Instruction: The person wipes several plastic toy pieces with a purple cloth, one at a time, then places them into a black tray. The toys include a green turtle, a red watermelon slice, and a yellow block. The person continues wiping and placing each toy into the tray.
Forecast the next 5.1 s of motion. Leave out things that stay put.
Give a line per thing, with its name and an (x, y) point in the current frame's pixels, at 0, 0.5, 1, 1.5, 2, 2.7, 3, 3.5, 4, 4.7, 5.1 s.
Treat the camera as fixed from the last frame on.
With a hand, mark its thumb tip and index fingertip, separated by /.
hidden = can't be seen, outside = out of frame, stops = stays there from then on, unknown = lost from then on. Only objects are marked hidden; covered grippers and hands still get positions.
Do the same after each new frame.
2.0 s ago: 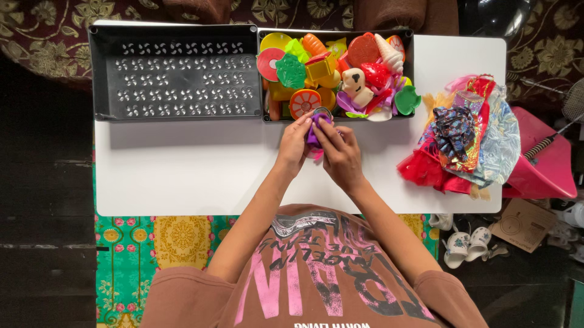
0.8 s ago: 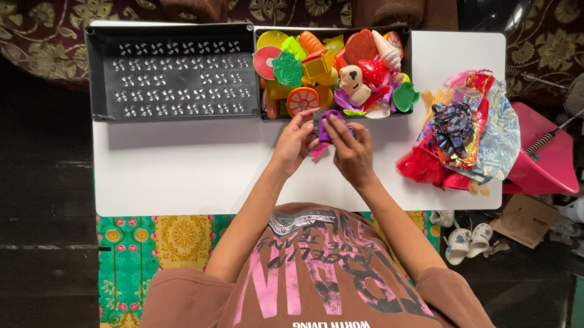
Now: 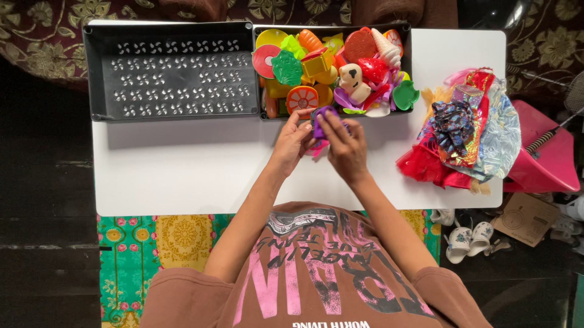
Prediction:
purple cloth: (324, 122) (329, 118) (312, 129) (310, 135) (335, 119) (297, 138) (301, 141) (347, 139) (349, 145) stops
dark round toy with blue markings: (315, 118) (311, 123) (309, 119) (313, 117) (317, 122) (307, 119) (307, 125) (307, 135) (314, 140) (310, 130) (288, 138)
left hand: (309, 124)/(312, 112) (305, 126)/(308, 112) (309, 127)/(312, 113) (307, 125)/(309, 111) (312, 129)/(311, 113) (302, 120)/(315, 111) (304, 123)/(318, 118) (303, 125)/(309, 125) (317, 136)/(322, 131) (302, 121)/(305, 119) (289, 132)/(288, 119)
right hand: (335, 136)/(321, 116) (342, 130)/(332, 108) (334, 138)/(319, 119) (330, 146)/(315, 129) (346, 134)/(335, 112) (327, 146)/(310, 128) (329, 148)/(312, 131) (355, 151)/(354, 132) (331, 131)/(324, 131) (325, 136)/(327, 135) (314, 117)/(321, 105)

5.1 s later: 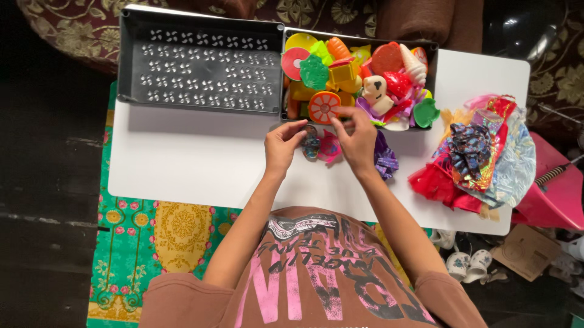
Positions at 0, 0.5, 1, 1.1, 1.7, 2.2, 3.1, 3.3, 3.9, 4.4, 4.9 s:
purple cloth: (384, 157) (384, 157) (384, 157) (384, 157) (384, 157) (384, 157) (361, 148) (361, 151) (329, 150) (373, 151) (378, 130)
dark round toy with blue markings: (310, 138) (304, 134) (307, 136) (306, 136) (299, 143) (298, 143) stops
gold-edged blue toy: (311, 154) (311, 154) (311, 154) (311, 154) (311, 154) (311, 154) (308, 144) (311, 142) (324, 137) (335, 132) hidden
toy orange slice: (324, 108) (353, 98) (370, 64) stops
left hand: (305, 132)/(305, 119) (299, 130)/(298, 120) (302, 131)/(303, 124) (300, 132)/(302, 125) (296, 144)/(294, 133) (302, 145)/(296, 137) (316, 156)/(307, 130) (316, 155)/(310, 127) (323, 144)/(327, 120) (332, 138)/(330, 112) (332, 138)/(338, 114)
right hand: (332, 120)/(341, 109) (348, 101)/(368, 87) (368, 65)/(384, 46) (370, 61)/(386, 44) (323, 110)/(330, 103) (355, 98)/(362, 94) (358, 154)/(370, 144) (363, 160)/(366, 148) (333, 150)/(325, 135) (354, 144)/(345, 126) (349, 139)/(343, 119)

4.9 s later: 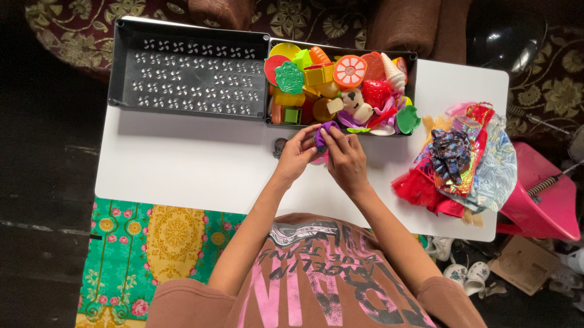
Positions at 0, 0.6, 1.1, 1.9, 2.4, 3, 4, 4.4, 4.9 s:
purple cloth: (326, 135) (307, 131) (314, 133) (338, 131) (341, 128) (326, 124) (342, 135) stops
left hand: (315, 150)/(321, 126) (311, 145)/(315, 124) (316, 146)/(321, 125) (323, 143)/(330, 126) (323, 139)/(328, 121) (316, 136)/(322, 117) (327, 137)/(334, 123) stops
right hand: (331, 150)/(324, 131) (318, 153)/(310, 134) (320, 155)/(315, 135) (337, 151)/(333, 132) (337, 150)/(331, 130) (328, 146)/(322, 127) (339, 155)/(334, 136) stops

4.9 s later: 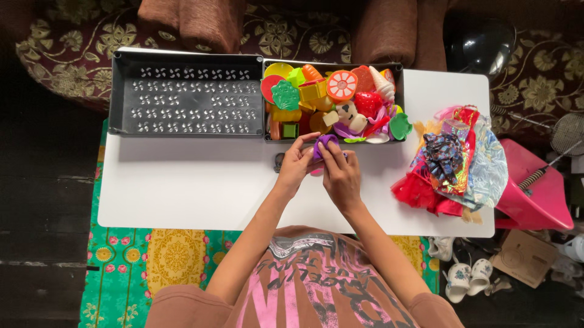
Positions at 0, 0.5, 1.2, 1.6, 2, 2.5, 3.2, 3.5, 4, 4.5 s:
purple cloth: (325, 147) (321, 152) (328, 143) (317, 137) (315, 138) (318, 141) (313, 143) (314, 148) (319, 137) (315, 143)
left hand: (315, 148)/(319, 135) (307, 147)/(310, 133) (306, 146)/(309, 131) (301, 136)/(315, 131) (298, 140)/(310, 130) (296, 140)/(306, 129) (300, 141)/(312, 134) (292, 136)/(305, 131) (297, 139)/(307, 130) (300, 139)/(306, 127)
right hand: (328, 163)/(321, 146) (325, 169)/(316, 151) (330, 155)/(326, 136) (323, 157)/(315, 137) (321, 156)/(311, 137) (321, 159)/(312, 141) (318, 162)/(307, 144) (319, 163)/(308, 146) (322, 157)/(313, 136) (320, 159)/(310, 138)

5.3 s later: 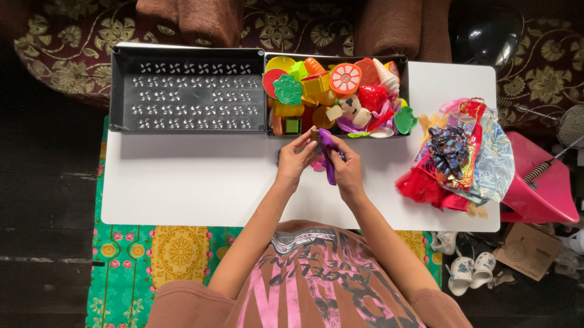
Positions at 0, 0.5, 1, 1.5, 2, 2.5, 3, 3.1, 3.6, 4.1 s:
purple cloth: (328, 152) (317, 147) (314, 156) (319, 152) (325, 148) (328, 144) (325, 145) (316, 147) (322, 144) (332, 138)
left hand: (316, 144)/(315, 129) (305, 137)/(320, 131) (306, 136)/(314, 136) (302, 138)/(310, 138) (300, 133)/(308, 134) (301, 133)/(308, 134) (301, 136)/(307, 138) stops
right hand: (329, 150)/(324, 135) (324, 164)/(311, 148) (324, 172)/(310, 157) (327, 165)/(316, 150) (332, 162)/(323, 143) (332, 162)/(324, 144) (329, 161)/(321, 143) (324, 162)/(312, 144) (329, 161)/(318, 143) (338, 154)/(332, 134)

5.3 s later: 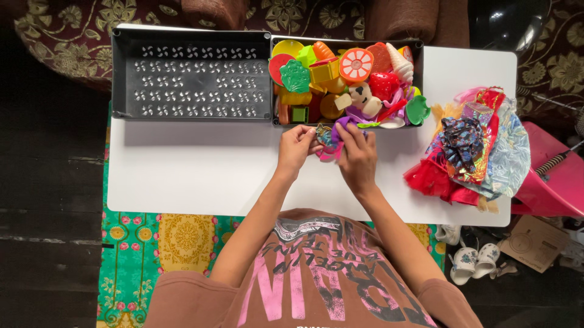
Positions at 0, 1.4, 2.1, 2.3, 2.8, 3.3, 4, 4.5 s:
purple cloth: (345, 128) (364, 148) (364, 148) (364, 148) (364, 148) (364, 148) (364, 148) hidden
dark round toy with blue markings: hidden (288, 152) (288, 152) (288, 152) (288, 152) (287, 144) (316, 128) (336, 131)
gold-edged blue toy: (325, 138) (333, 140) (321, 138) (320, 139) (320, 139) (329, 141) (322, 142) (311, 140)
left hand: (312, 128)/(317, 132) (328, 150)/(330, 151) (310, 133)/(312, 133) (308, 131)/(309, 131) (310, 131)/(311, 132) (299, 150)/(284, 135) (317, 145)/(313, 122) (306, 142)/(309, 135)
right hand: (343, 144)/(337, 124) (339, 129)/(334, 124) (332, 140)/(327, 132) (334, 138)/(328, 134) (334, 139)/(328, 139) (339, 139)/(336, 137) (332, 134)/(330, 127) (352, 126)/(348, 128)

